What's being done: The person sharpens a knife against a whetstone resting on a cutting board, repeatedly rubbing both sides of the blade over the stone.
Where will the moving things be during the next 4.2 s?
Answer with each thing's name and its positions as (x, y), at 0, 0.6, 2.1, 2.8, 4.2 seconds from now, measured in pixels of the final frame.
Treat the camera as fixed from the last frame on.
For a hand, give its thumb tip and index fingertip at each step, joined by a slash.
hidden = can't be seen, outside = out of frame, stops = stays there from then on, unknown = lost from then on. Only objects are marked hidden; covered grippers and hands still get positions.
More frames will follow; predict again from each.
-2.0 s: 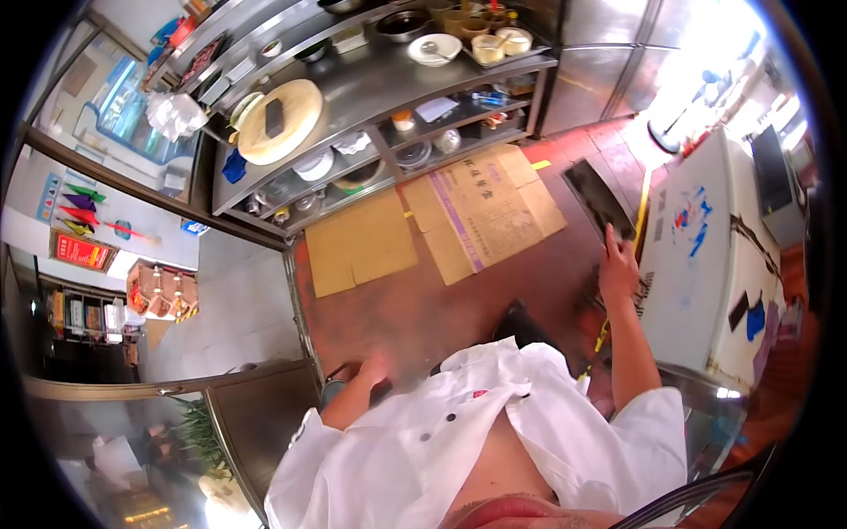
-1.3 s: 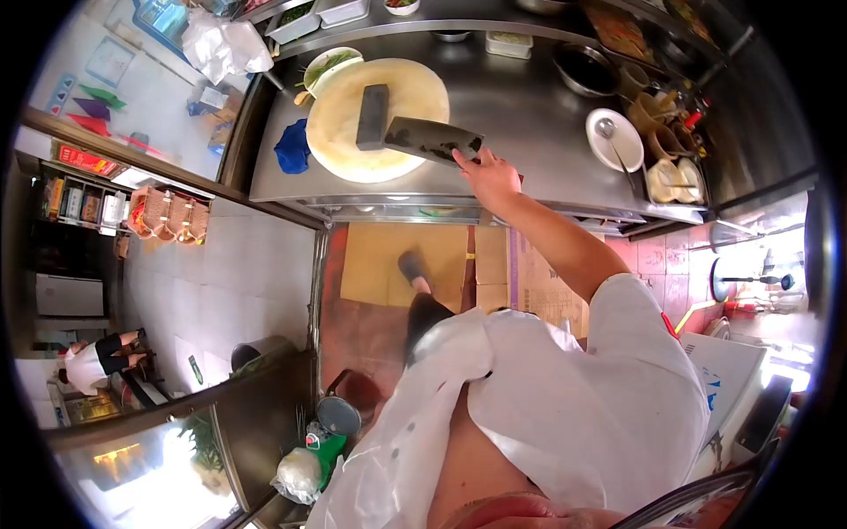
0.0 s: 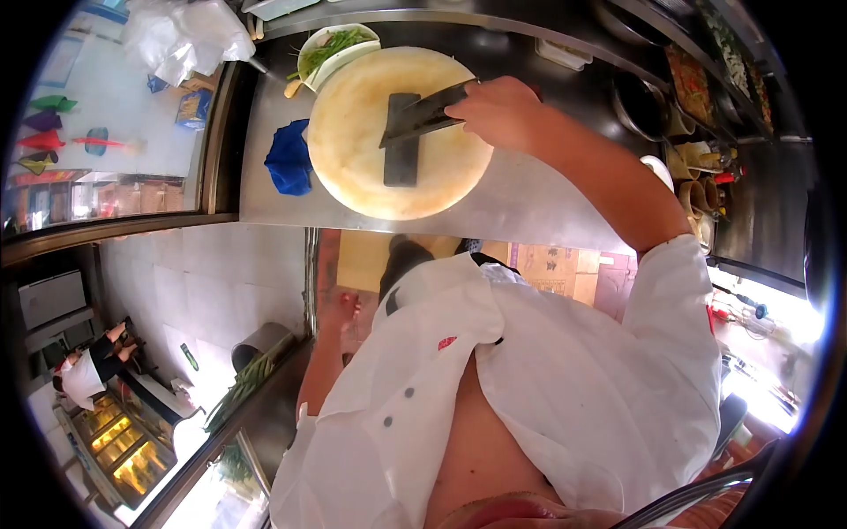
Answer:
dark steel cleaver with wooden handle: (431, 112) (416, 177) (418, 174) (426, 178) (401, 162)
left hand: (352, 294)/(355, 299) (371, 154)/(368, 172) (380, 146)/(371, 169) (387, 150)/(375, 172) (355, 149)/(356, 168)
right hand: (473, 129)/(458, 116) (450, 213)/(454, 185) (437, 206)/(459, 171) (442, 215)/(465, 182) (429, 192)/(439, 154)

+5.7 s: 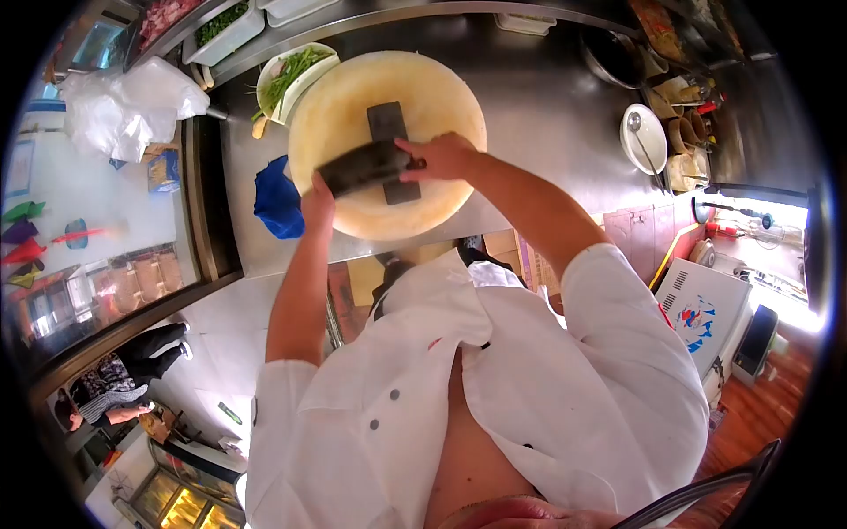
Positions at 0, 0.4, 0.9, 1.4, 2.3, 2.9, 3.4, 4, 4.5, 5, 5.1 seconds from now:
dark steel cleaver with wooden handle: (367, 167) (372, 190) (369, 180) (368, 174) (379, 192) (358, 162) (358, 162) (376, 194) (389, 202) (412, 195) (409, 166)
left hand: (317, 177)/(330, 197) (323, 193)/(330, 209) (318, 189)/(329, 206) (317, 183)/(328, 203) (325, 192)/(334, 208) (310, 174)/(326, 192) (312, 172)/(325, 190) (320, 195)/(332, 205) (334, 195)/(340, 205) (359, 176)/(363, 197) (359, 156)/(361, 180)
right hand: (408, 186)/(401, 144) (414, 210)/(408, 168) (409, 198)/(401, 157) (409, 194)/(402, 153) (415, 206)/(410, 163) (401, 182)/(393, 143) (399, 178)/(393, 137) (415, 208)/(407, 164) (425, 211)/(418, 163) (445, 216)/(450, 174) (444, 198)/(451, 157)

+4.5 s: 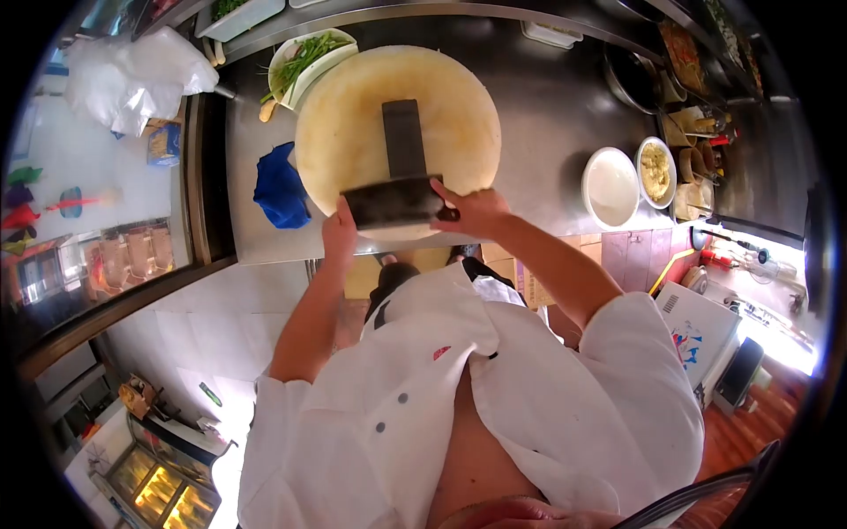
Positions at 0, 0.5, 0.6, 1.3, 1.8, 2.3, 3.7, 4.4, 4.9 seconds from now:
dark steel cleaver with wooden handle: (396, 202) (420, 198) (420, 168) (438, 197) (439, 213) (438, 208) (390, 210) (369, 161) (373, 164)
left hand: (339, 189)/(343, 199) (367, 173)/(368, 194) (369, 152)/(368, 176) (388, 161)/(378, 185) (391, 177)/(381, 195) (391, 174)/(382, 194) (334, 207)/(347, 215) (318, 167)/(332, 184) (319, 168)/(334, 187)
right hand: (433, 216)/(430, 166) (453, 224)/(461, 180) (453, 205)/(464, 164) (465, 232)/(481, 192) (468, 249)/(484, 208) (468, 242)/(483, 201) (434, 223)/(425, 176) (413, 184)/(407, 140) (415, 194)/(414, 146)

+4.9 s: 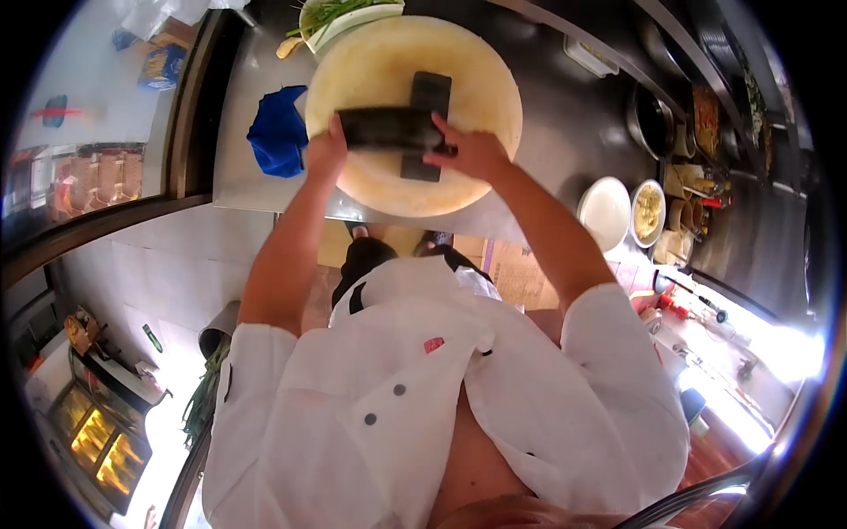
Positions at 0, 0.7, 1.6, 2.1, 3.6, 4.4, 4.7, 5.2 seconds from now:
dark steel cleaver with wooden handle: (390, 130) (392, 177) (392, 178) (390, 176) (423, 164) (446, 172) (457, 132) (458, 146)
left hand: (332, 119)/(339, 144) (336, 157)/(341, 181) (339, 161)/(341, 174) (335, 161)/(340, 176) (373, 125)/(368, 144) (403, 128)/(390, 145) (414, 97)/(394, 121) (418, 105)/(393, 129)
right hand: (429, 172)/(438, 123) (432, 203)/(437, 153) (438, 204)/(440, 157) (438, 197)/(437, 150) (453, 199)/(469, 157) (472, 210)/(490, 172) (477, 181)/(499, 149) (477, 197)/(499, 164)

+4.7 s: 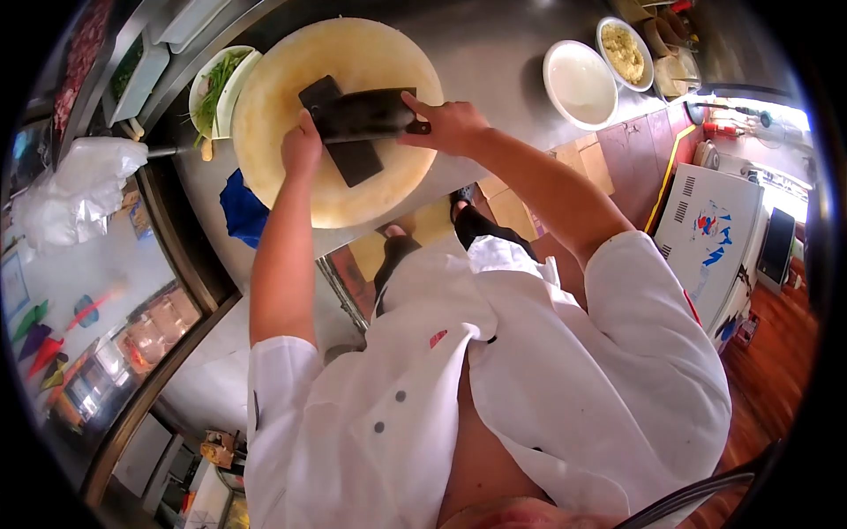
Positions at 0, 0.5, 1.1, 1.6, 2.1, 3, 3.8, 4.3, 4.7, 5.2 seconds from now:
dark steel cleaver with wooden handle: (365, 115) (375, 126) (393, 164) (389, 162) (371, 154) (343, 188) (324, 173) (285, 129) (294, 81) (324, 114)
left hand: (310, 116)/(318, 144) (318, 120)/(320, 151) (332, 149)/(335, 176) (328, 150)/(333, 175) (313, 158)/(323, 176) (291, 209)/(313, 213) (279, 202)/(303, 208) (212, 171)/(242, 169) (369, 208)/(345, 183) (350, 197)/(300, 163)
right hand: (407, 147)/(412, 101) (417, 161)/(423, 114) (432, 189)/(436, 139) (428, 183)/(430, 133) (414, 175)/(411, 127) (390, 187)/(367, 144) (371, 173)/(344, 131) (338, 138)/(329, 96) (336, 141)/(347, 146) (336, 187)/(329, 184)

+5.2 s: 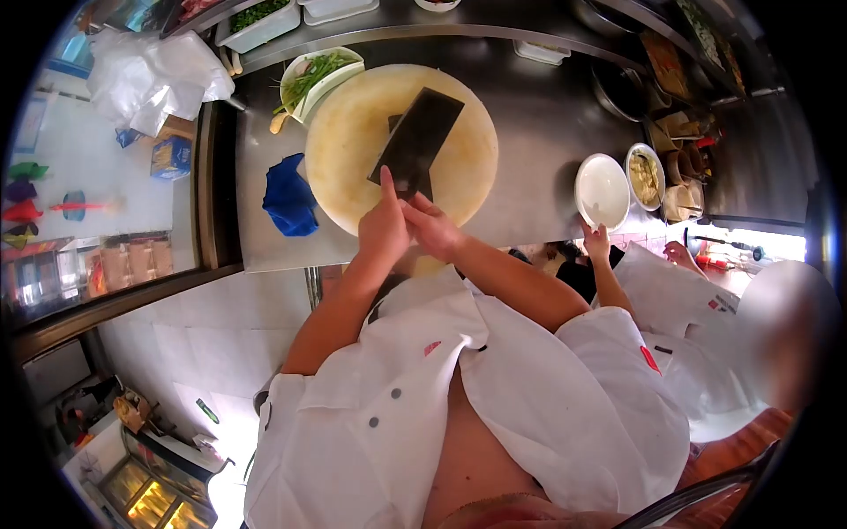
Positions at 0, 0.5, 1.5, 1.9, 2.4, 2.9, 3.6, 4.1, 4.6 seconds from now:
dark steel cleaver with wooden handle: (417, 142) (399, 188) (389, 177) (389, 195) (388, 207) (387, 213) (386, 176) stops
left hand: (407, 216)/(381, 170) (368, 240)/(364, 195) (365, 221)/(356, 183) (367, 234)/(357, 195) (365, 247)/(354, 207) (363, 250)/(353, 211) (364, 223)/(353, 185) stops
right hand: (402, 202)/(393, 199) (420, 210)/(424, 178) (403, 201)/(406, 161) (403, 215)/(404, 173) (399, 227)/(403, 184) (398, 234)/(401, 190) (398, 202)/(401, 158) stops

